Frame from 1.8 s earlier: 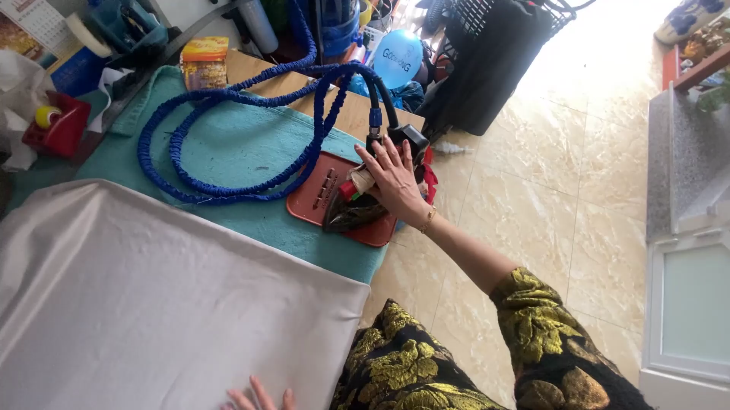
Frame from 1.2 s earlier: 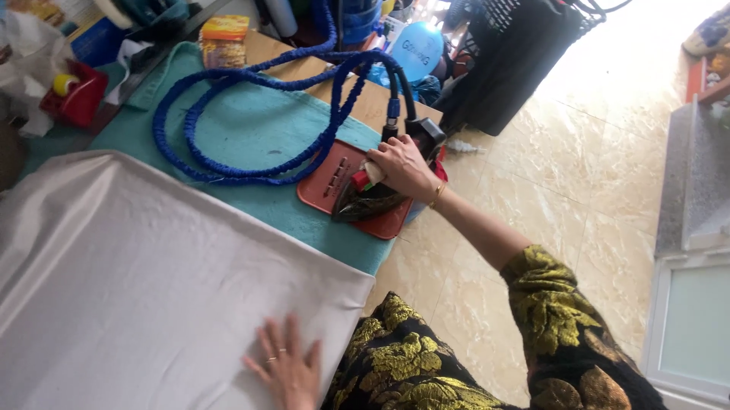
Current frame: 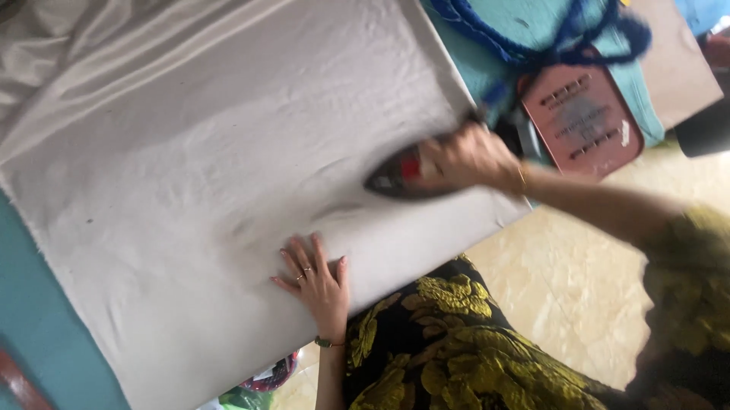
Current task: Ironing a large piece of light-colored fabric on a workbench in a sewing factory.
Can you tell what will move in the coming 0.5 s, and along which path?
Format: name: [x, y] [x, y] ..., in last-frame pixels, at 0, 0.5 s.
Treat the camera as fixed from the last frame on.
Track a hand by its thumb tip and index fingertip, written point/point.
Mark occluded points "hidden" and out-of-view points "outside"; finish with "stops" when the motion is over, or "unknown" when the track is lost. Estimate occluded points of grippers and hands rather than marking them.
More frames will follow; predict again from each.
black steam iron with blue hose: [433, 166] [423, 134]
right hand: [415, 184]/[429, 152] [394, 145]/[421, 105]

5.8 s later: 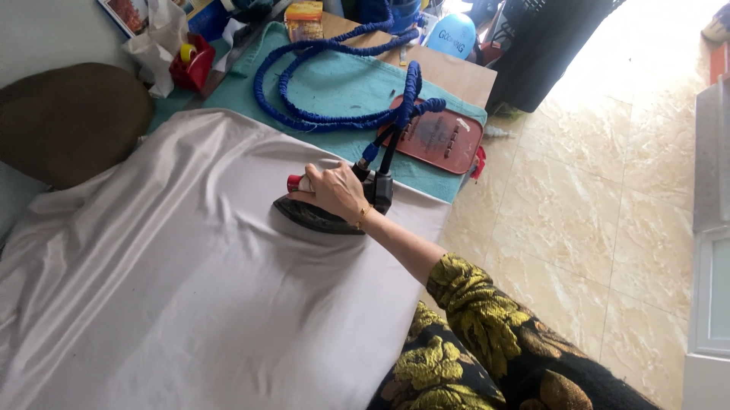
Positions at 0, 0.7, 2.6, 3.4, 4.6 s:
black steam iron with blue hose: [328, 205] [329, 205] [330, 204] [304, 178] [333, 197]
left hand: [337, 359]/[323, 357] [230, 372]/[218, 374] outside [280, 384]/[243, 382] [299, 354]/[265, 352]
right hand: [290, 199]/[313, 176] [291, 199]/[312, 178] [293, 196]/[319, 176] [268, 177]/[289, 155] [305, 213]/[311, 182]

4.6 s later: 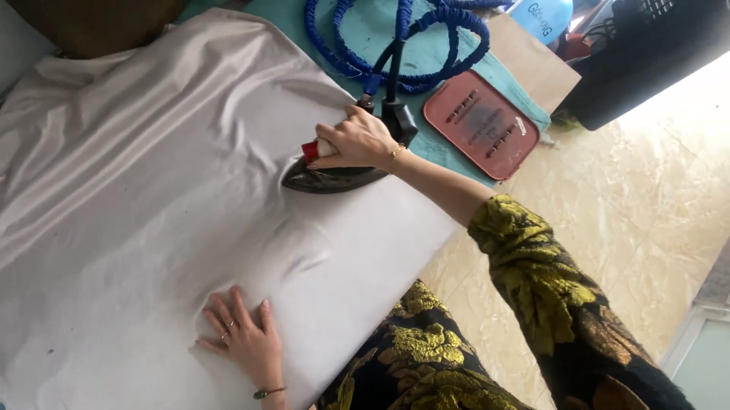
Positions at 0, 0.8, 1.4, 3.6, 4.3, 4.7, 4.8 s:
black steam iron with blue hose: [346, 161] [325, 255] [229, 124] [304, 222] stops
left hand: [266, 303]/[233, 290] [149, 370]/[108, 380] [134, 366]/[99, 374] unknown
right hand: [311, 168]/[327, 136] [304, 283]/[302, 249] [181, 115]/[209, 94] [257, 223]/[284, 192] [260, 218]/[291, 190] stops

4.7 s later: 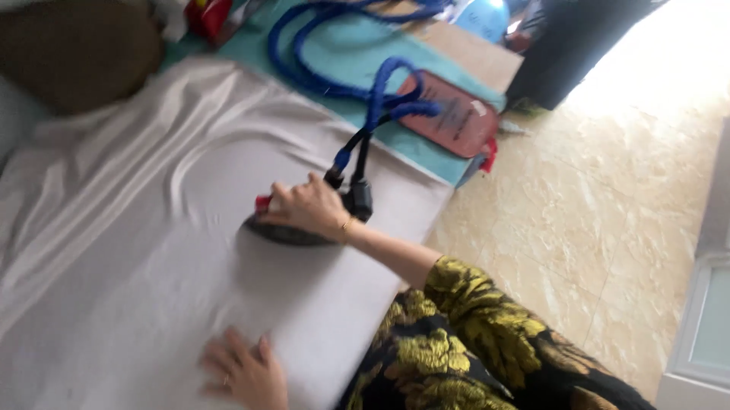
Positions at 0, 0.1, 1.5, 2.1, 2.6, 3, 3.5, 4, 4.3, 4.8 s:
black steam iron with blue hose: [302, 218] [302, 215] [280, 176] [315, 322] [204, 254] [231, 278] [268, 310] [281, 241] [231, 173] [250, 299]
left hand: [263, 336]/[228, 331] [265, 336]/[229, 330] [206, 340]/[170, 340] [198, 343]/[158, 337] [101, 368]/[61, 366] [95, 370]/[59, 369] [102, 367]/[62, 366] [102, 366]/[64, 363] [87, 369]/[44, 380] [74, 401]/outside
right hand: [260, 220]/[284, 192] [262, 221]/[286, 191] [237, 178]/[254, 155] [291, 345]/[294, 305] [169, 263]/[194, 232] unknown

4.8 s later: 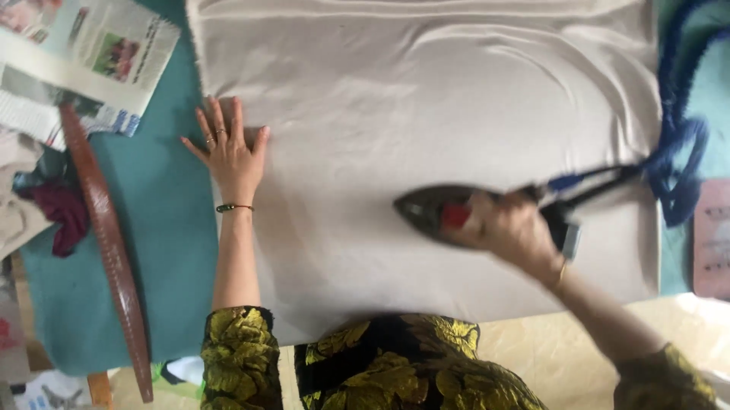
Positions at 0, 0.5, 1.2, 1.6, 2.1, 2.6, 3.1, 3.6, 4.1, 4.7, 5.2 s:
black steam iron with blue hose: [473, 219] [391, 135] [382, 110] [375, 249] [362, 117] [357, 122] [314, 267] [250, 189] [276, 290] [249, 96] [247, 187]
left hand: [268, 128]/[237, 97] [265, 127]/[232, 100] [262, 128]/[233, 102] [241, 134]/[218, 107] [299, 263]/[260, 249] [271, 276]/[229, 272] [274, 292]/[227, 282] [256, 299]/[210, 277] [229, 290]/[194, 267] [270, 236]/[228, 207] [230, 240]/[203, 214]
right hand: [448, 225]/[480, 212] [361, 134]/[392, 105] [350, 103]/[378, 77] [345, 266]/[377, 242] [327, 105]/[358, 83] [320, 112]/[344, 83] [296, 284]/[318, 255] [218, 186]/[249, 165] [254, 306]/[276, 278] [204, 70]/[243, 53] [217, 186]/[243, 151]

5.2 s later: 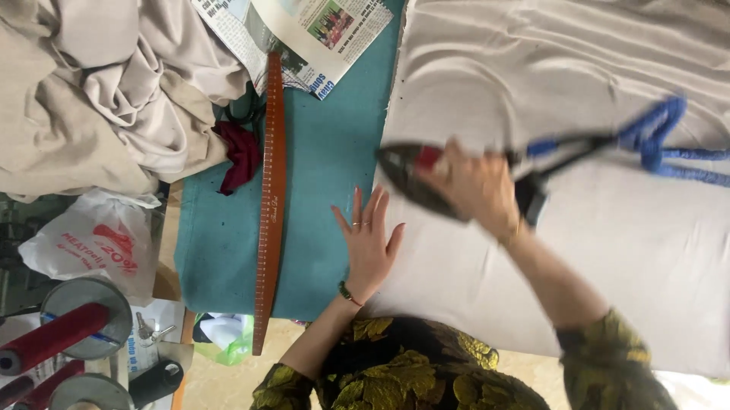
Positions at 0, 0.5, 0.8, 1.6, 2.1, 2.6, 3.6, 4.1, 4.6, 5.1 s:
black steam iron with blue hose: [445, 180] [449, 143] [459, 107] [542, 220] [529, 98] [492, 87] [463, 94] [478, 64] [471, 185] [526, 181]
left hand: [405, 225]/[388, 193] [404, 224]/[392, 202] [407, 231]/[395, 198] [456, 85]/[465, 53] [440, 26]/[452, 0] [402, 56]/[404, 38] [387, 36]/[391, 26] [388, 39]/[392, 32] [406, 53]/[396, 22] [421, 77]/[416, 35]
right hand: [416, 171]/[452, 146] [419, 130]/[458, 120] [425, 78]/[470, 70] [516, 229]/[551, 216] [506, 83]/[545, 62] [470, 59]/[503, 55] [435, 69]/[474, 67] [448, 36]/[492, 30] [440, 195]/[470, 163] [499, 176]/[538, 166]

